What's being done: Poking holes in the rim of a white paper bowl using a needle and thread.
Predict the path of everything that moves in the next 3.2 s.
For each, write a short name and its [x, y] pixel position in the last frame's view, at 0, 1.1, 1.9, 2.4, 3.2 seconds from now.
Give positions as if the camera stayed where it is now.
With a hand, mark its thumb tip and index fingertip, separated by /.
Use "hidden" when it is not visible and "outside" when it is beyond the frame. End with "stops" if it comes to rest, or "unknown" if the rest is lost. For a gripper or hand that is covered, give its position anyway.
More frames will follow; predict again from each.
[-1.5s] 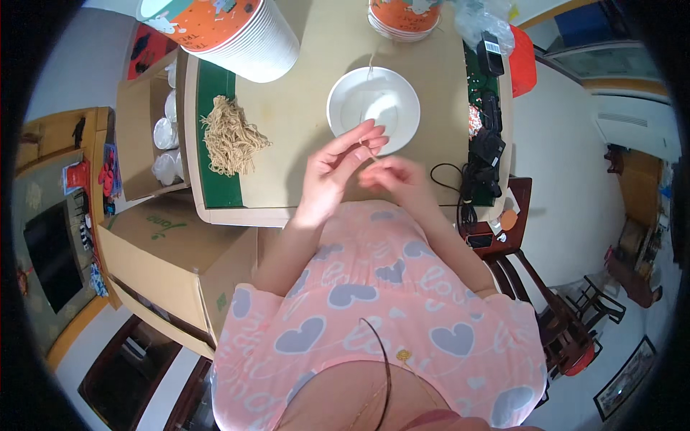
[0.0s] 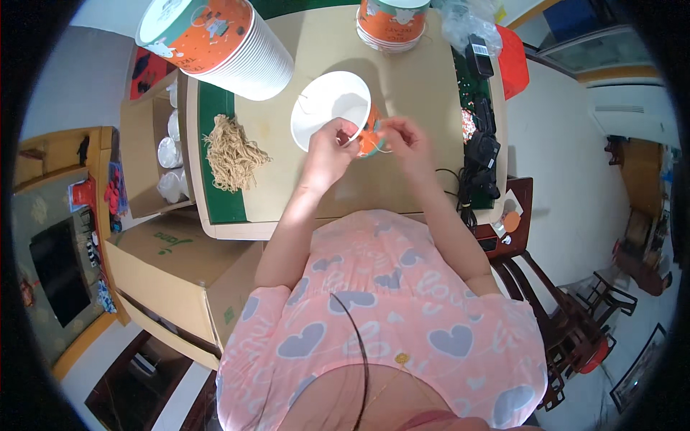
length of tan twine: [363, 131] [375, 140] [377, 152] [370, 147] [372, 149]
left hand: [356, 142]/[356, 135] [369, 140]/[365, 133] [375, 146]/[380, 138] [376, 172]/[379, 163] [369, 145]/[371, 124]
right hand: [387, 129]/[382, 123] [386, 150]/[385, 143] [387, 153]/[387, 153] [384, 171]/[385, 170] [384, 146]/[387, 145]

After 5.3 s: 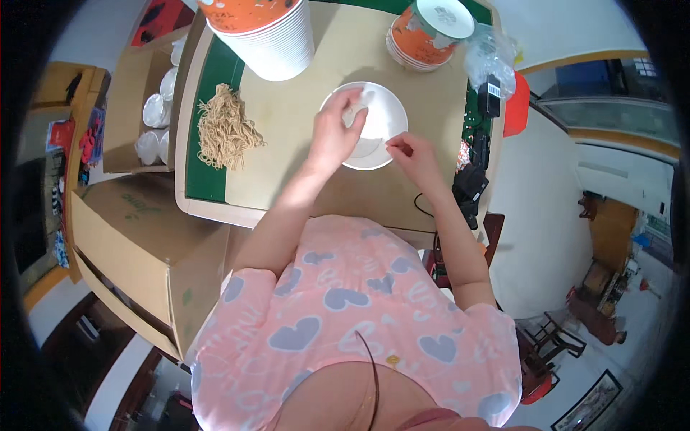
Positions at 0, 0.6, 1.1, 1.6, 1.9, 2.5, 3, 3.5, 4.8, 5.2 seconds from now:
length of tan twine: [377, 148] [389, 142] [394, 142] [388, 143] [390, 143] [392, 143] [393, 147] [394, 144] [387, 154] [388, 150]
left hand: [367, 119]/[366, 100] [393, 149]/[387, 143] [391, 147]/[386, 145] [382, 146]/[388, 129] [382, 143]/[389, 126] [384, 153]/[391, 147] [389, 157]/[388, 153] [393, 151]/[393, 147] stops
right hand: [389, 150]/[390, 144] [397, 141]/[397, 139] [403, 140]/[400, 134] [400, 139]/[402, 135] [400, 144]/[401, 142] [398, 144]/[400, 141] [399, 150]/[401, 147] [398, 144]/[395, 147] [397, 157]/[395, 154] [397, 162]/[394, 151]

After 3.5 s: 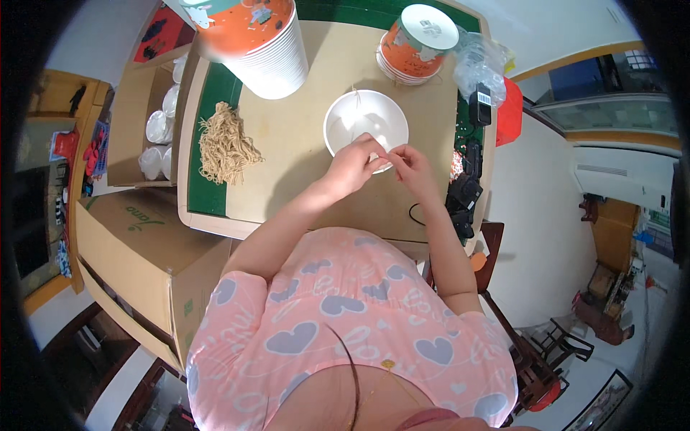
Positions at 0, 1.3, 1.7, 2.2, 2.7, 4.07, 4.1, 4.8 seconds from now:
right hand: [390, 157]/[388, 159] [389, 169]/[387, 166] [389, 174]/[386, 163] [386, 171]/[389, 159] [387, 168]/[387, 167] stops

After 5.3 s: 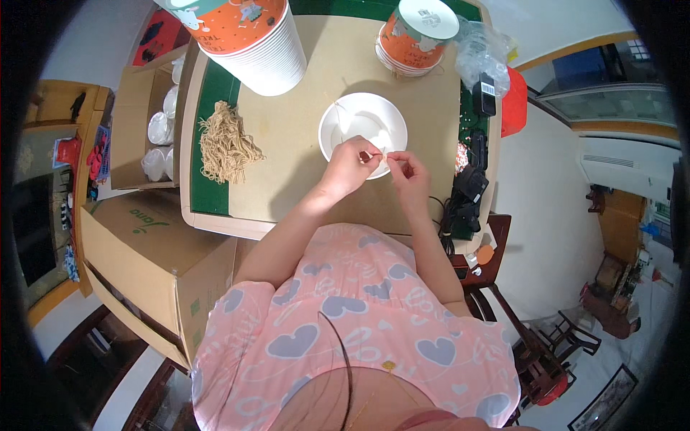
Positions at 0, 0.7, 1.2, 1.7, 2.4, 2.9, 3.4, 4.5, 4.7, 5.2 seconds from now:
length of tan twine: [384, 156] [386, 157] [385, 156] [395, 153] [398, 159] [398, 157] [394, 151] [383, 151] stops
left hand: [378, 158]/[378, 155] [379, 160]/[377, 157] [382, 161]/[379, 152] [389, 158]/[384, 158] [392, 162]/[389, 161] [393, 162]/[391, 161] [387, 157]/[382, 157] [382, 147]/[384, 152] [380, 148]/[382, 152] [376, 151]/[378, 151]
right hand: [388, 162]/[389, 158] [391, 159]/[393, 156] [393, 155]/[393, 155] [411, 147]/[411, 142] [413, 156]/[413, 146] [406, 154]/[411, 158] [405, 148]/[405, 145] [388, 155]/[392, 152] [389, 158]/[389, 151] [385, 158]/[381, 150]

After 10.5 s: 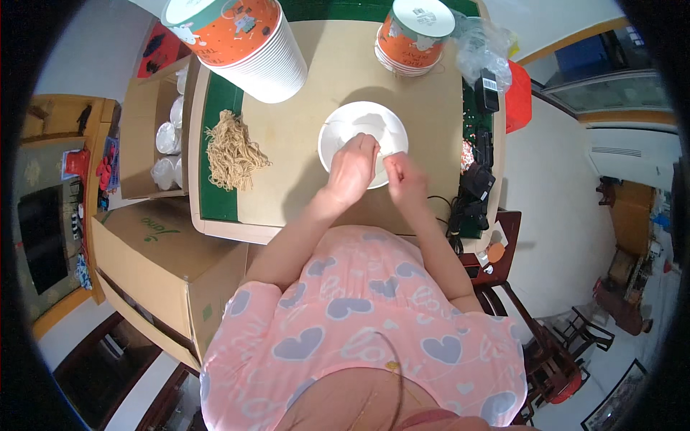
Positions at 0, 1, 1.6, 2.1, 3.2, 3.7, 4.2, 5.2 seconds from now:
white paper bowl with orange exterior: [363, 140] [355, 158] [364, 174] [373, 185] [364, 169] [368, 135] [373, 137] [390, 177]
length of tan twine: [379, 156] [389, 158] [391, 175] [386, 169] [384, 142] [386, 117] [389, 126] [389, 150]
left hand: [377, 153]/[374, 152] [383, 166]/[382, 162] [381, 181]/[380, 182] [358, 174]/[361, 174] [401, 185]/[395, 171] [401, 173]/[397, 171] [401, 180]/[395, 180] [350, 147]/[349, 139]
right hand: [390, 162]/[392, 162] [394, 161]/[396, 157] [402, 178]/[405, 176] [413, 173]/[416, 169] [410, 143]/[402, 143] [424, 138]/[415, 139] [414, 144]/[407, 144] [423, 156]/[426, 152]

